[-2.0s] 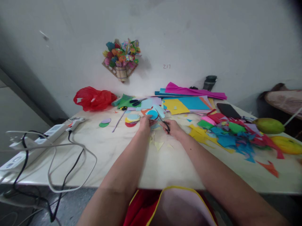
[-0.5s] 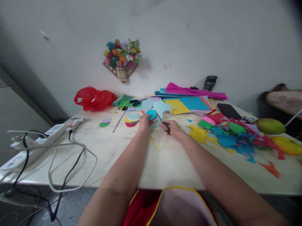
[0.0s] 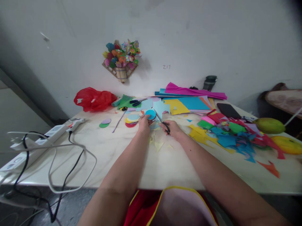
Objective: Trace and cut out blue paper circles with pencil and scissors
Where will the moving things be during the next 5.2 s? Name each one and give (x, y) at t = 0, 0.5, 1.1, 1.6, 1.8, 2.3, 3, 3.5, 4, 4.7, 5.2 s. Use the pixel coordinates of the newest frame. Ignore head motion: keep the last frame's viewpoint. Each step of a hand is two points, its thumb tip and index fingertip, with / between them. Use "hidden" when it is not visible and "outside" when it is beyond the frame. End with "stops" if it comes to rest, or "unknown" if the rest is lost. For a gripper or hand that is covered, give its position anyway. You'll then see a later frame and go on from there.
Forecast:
left hand: (151, 115)/(148, 115) (152, 115)/(151, 115) (153, 115)/(152, 115) (152, 115)/(152, 115) (152, 115)/(151, 115) (151, 115)/(150, 115) (153, 116)/(152, 115) (153, 116)/(153, 115) stops
right hand: (158, 125)/(163, 127) (159, 124)/(163, 126) (159, 124)/(163, 126) (159, 124)/(163, 126) (159, 125)/(163, 126) (158, 125)/(162, 122) (160, 124)/(162, 122) (161, 123)/(161, 120) (162, 120)/(161, 125) (159, 123)/(163, 126) (163, 121)/(164, 122)

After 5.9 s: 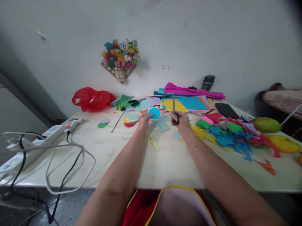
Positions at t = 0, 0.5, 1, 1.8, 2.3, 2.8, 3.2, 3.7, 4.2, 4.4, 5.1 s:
black-handled scissors: (175, 114) (170, 114) (170, 114) (165, 122) stops
blue paper circle with light blue backing: (154, 114) (161, 117) (161, 117) (155, 115) stops
left hand: (153, 115)/(153, 115) (160, 119)/(162, 117) (162, 118)/(161, 118) (157, 115)/(156, 115) stops
right hand: (170, 114)/(170, 113) (164, 119)/(167, 114) (163, 119)/(166, 114) (160, 122)/(162, 125) stops

